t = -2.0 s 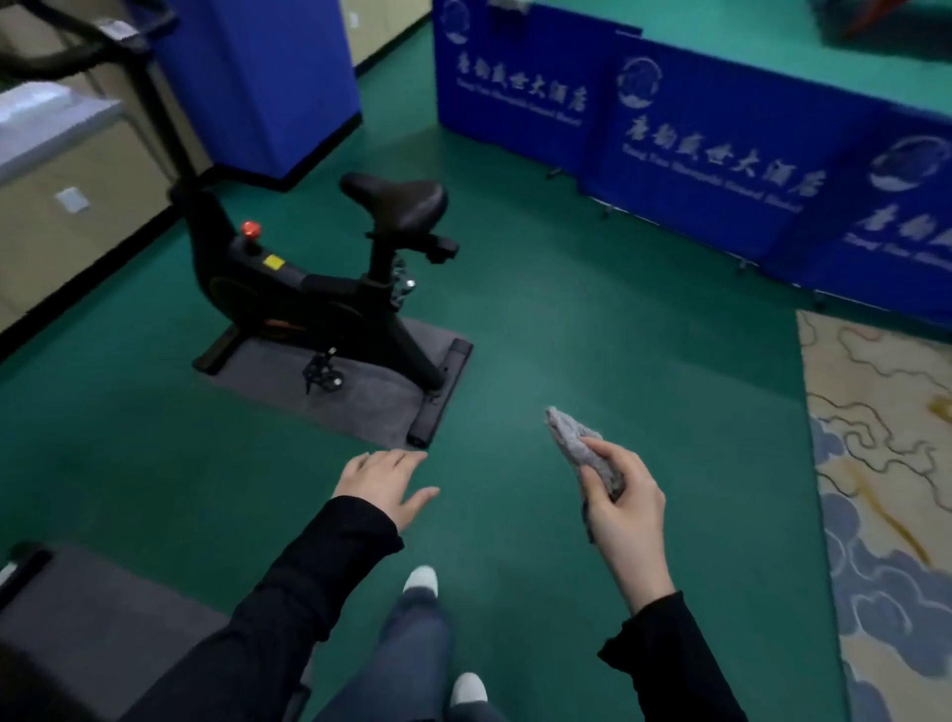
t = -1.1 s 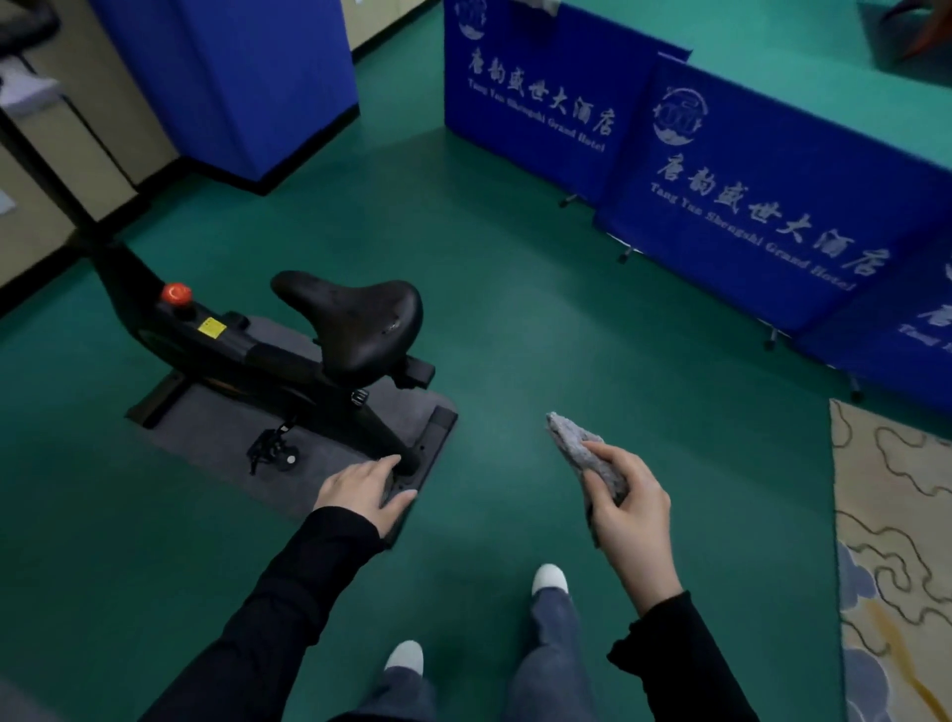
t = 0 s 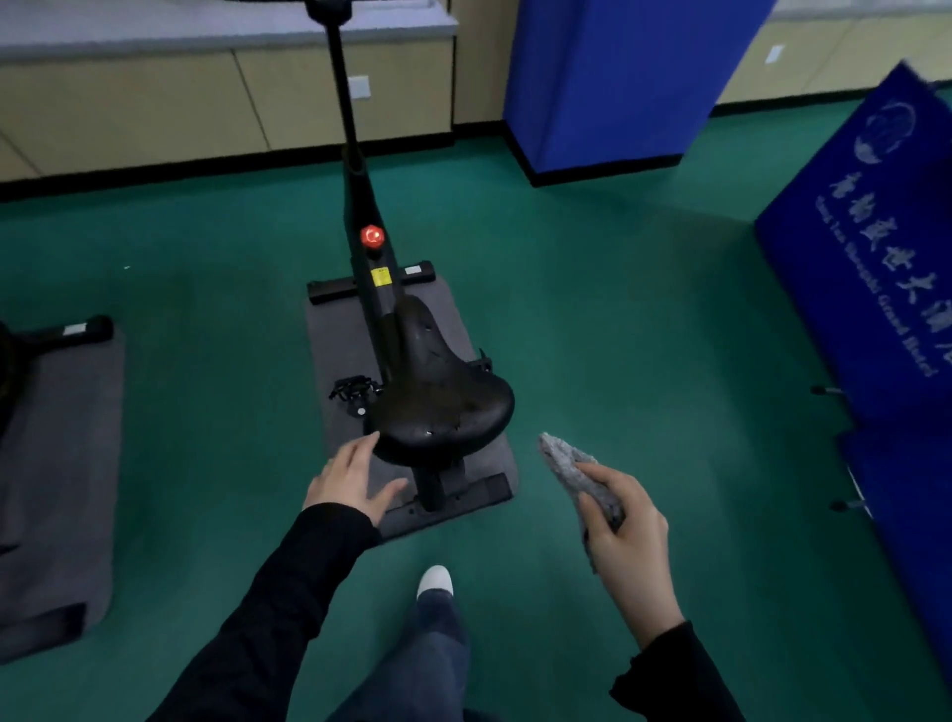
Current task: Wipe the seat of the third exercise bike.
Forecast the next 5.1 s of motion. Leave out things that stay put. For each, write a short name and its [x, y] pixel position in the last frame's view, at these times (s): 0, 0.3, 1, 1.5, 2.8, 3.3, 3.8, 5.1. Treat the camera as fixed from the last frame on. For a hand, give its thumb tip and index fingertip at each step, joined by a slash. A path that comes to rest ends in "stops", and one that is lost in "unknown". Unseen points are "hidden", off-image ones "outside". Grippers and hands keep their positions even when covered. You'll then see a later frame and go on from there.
grey cleaning cloth: [580, 478] [534, 403] [460, 299] [407, 365] [453, 338] [436, 355] [459, 352] [517, 401]
left hand: [403, 473]/[374, 425] [411, 457]/[361, 391] [439, 459]/[368, 404] [442, 454]/[375, 397] [367, 396]/[384, 384] [366, 395]/[385, 385] [366, 396]/[386, 385] [371, 402]/[383, 383]
right hand: [582, 499]/[574, 473] [538, 421]/[526, 397] [474, 312]/[459, 298] [419, 378]/[402, 379] [445, 340]/[431, 334] [450, 379]/[430, 362] [470, 362]/[455, 349] [516, 404]/[525, 386]

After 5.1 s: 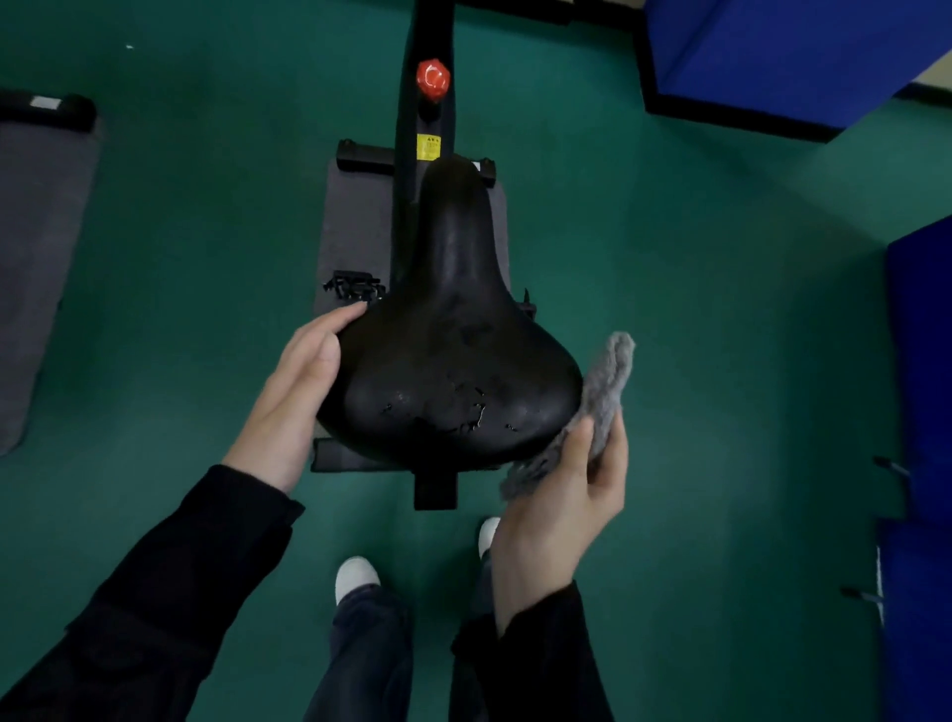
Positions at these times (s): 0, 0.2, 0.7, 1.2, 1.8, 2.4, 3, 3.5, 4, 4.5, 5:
grey cleaning cloth: [589, 417] [591, 417] [560, 393] [585, 431] [461, 409] [422, 433] [394, 483] [285, 399] [348, 325] [448, 289] [592, 291]
left hand: [329, 334]/[368, 305] [330, 331]/[368, 302] [312, 344]/[364, 314] [307, 354]/[350, 323] [287, 366]/[333, 318] [488, 471]/[445, 454] [496, 459]/[456, 453] [466, 466]/[408, 449] [427, 465]/[321, 421] [412, 466]/[307, 376] [355, 398]/[345, 346]
right hand: [586, 423]/[612, 397] [579, 424]/[608, 402] [542, 427]/[570, 393] [577, 438]/[595, 410] [479, 461]/[461, 426] [472, 441]/[436, 444] [432, 470]/[424, 490] [280, 394]/[271, 405] [374, 332]/[339, 326] [491, 318]/[457, 297] [610, 323]/[586, 286]

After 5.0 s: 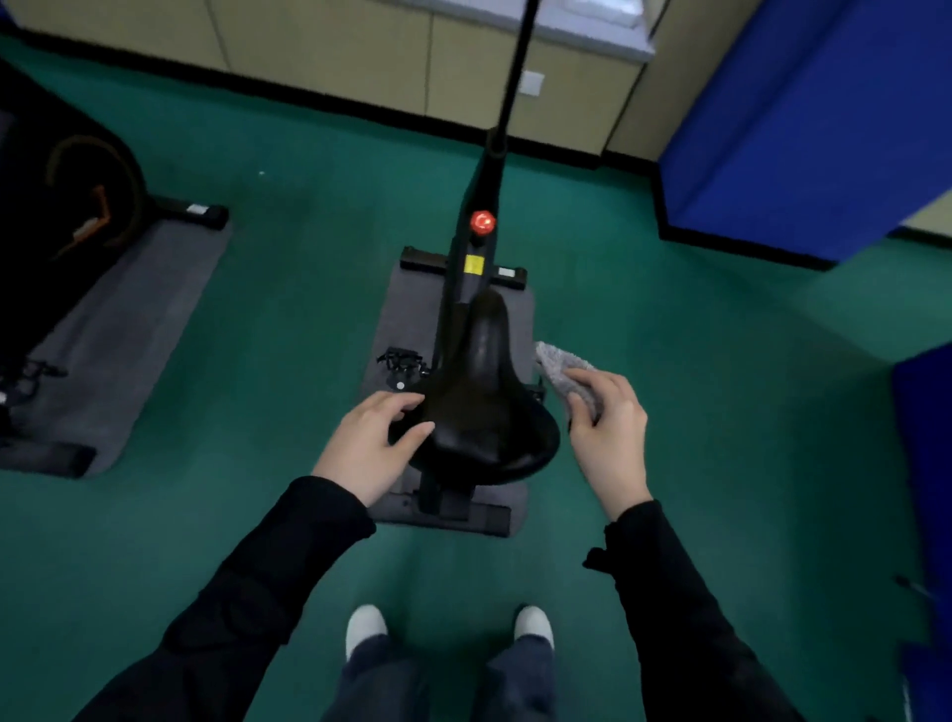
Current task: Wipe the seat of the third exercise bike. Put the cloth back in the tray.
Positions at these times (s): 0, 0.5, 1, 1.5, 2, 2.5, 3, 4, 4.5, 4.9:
grey cleaning cloth: [570, 377] [752, 424] outside outside outside [950, 201] outside [859, 4] outside outside
left hand: [429, 419]/[425, 391] [603, 452]/[588, 417] [869, 546]/[833, 488] [933, 497]/[897, 449] [899, 296]/[867, 270] [822, 226]/[789, 211] [895, 150]/[870, 133] [783, 28]/[764, 21] [748, 10]/[729, 8] outside
right hand: [579, 397]/[566, 373] [755, 445]/[747, 417] outside outside outside outside/[946, 198] outside [860, 6]/outside outside outside

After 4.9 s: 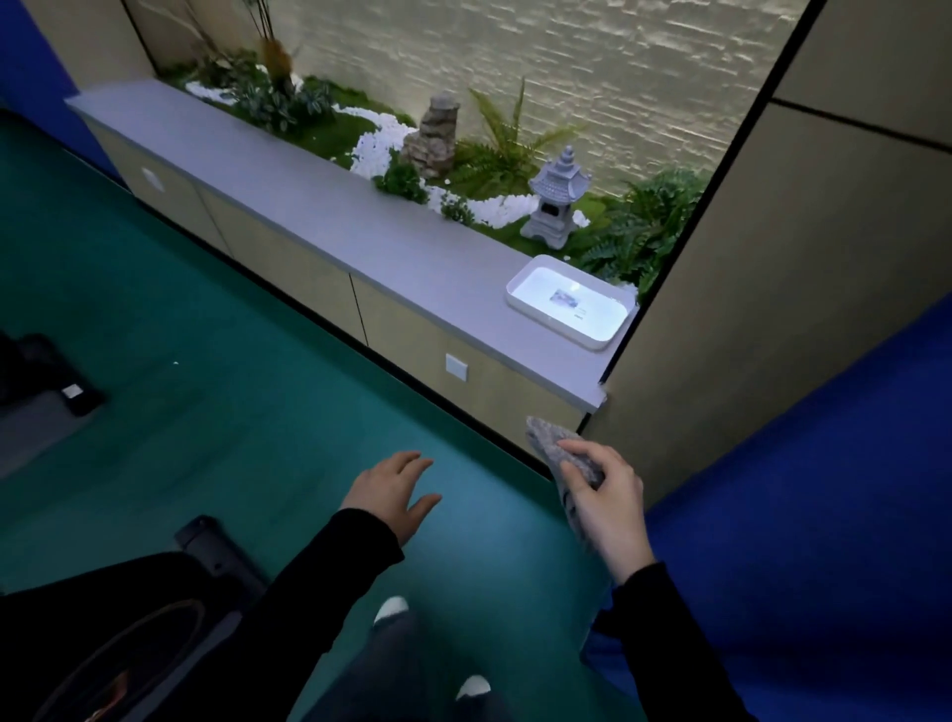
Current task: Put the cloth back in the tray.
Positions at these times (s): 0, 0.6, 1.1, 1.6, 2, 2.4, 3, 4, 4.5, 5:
grey cleaning cloth: [564, 460] [492, 290] [510, 239] [560, 195] [584, 175] [580, 136] [572, 132] [588, 157] [582, 211] [567, 284]
left hand: [438, 488]/[429, 449] [423, 313]/[419, 294] [430, 269]/[427, 257] [482, 205]/[479, 197] [523, 188]/[522, 185] [573, 135]/[578, 145] [568, 123]/[570, 127] [582, 143]/[594, 144] [573, 197]/[576, 202] [559, 265]/[561, 271]
right hand: [564, 462]/[555, 448] [493, 292]/[488, 282] [510, 243]/[505, 226] [559, 196]/[557, 186] [583, 177]/[583, 167] [576, 135]/[582, 124] [588, 128]/[587, 116] [614, 155]/[600, 149] [604, 200]/[597, 203] [587, 281]/[587, 288]

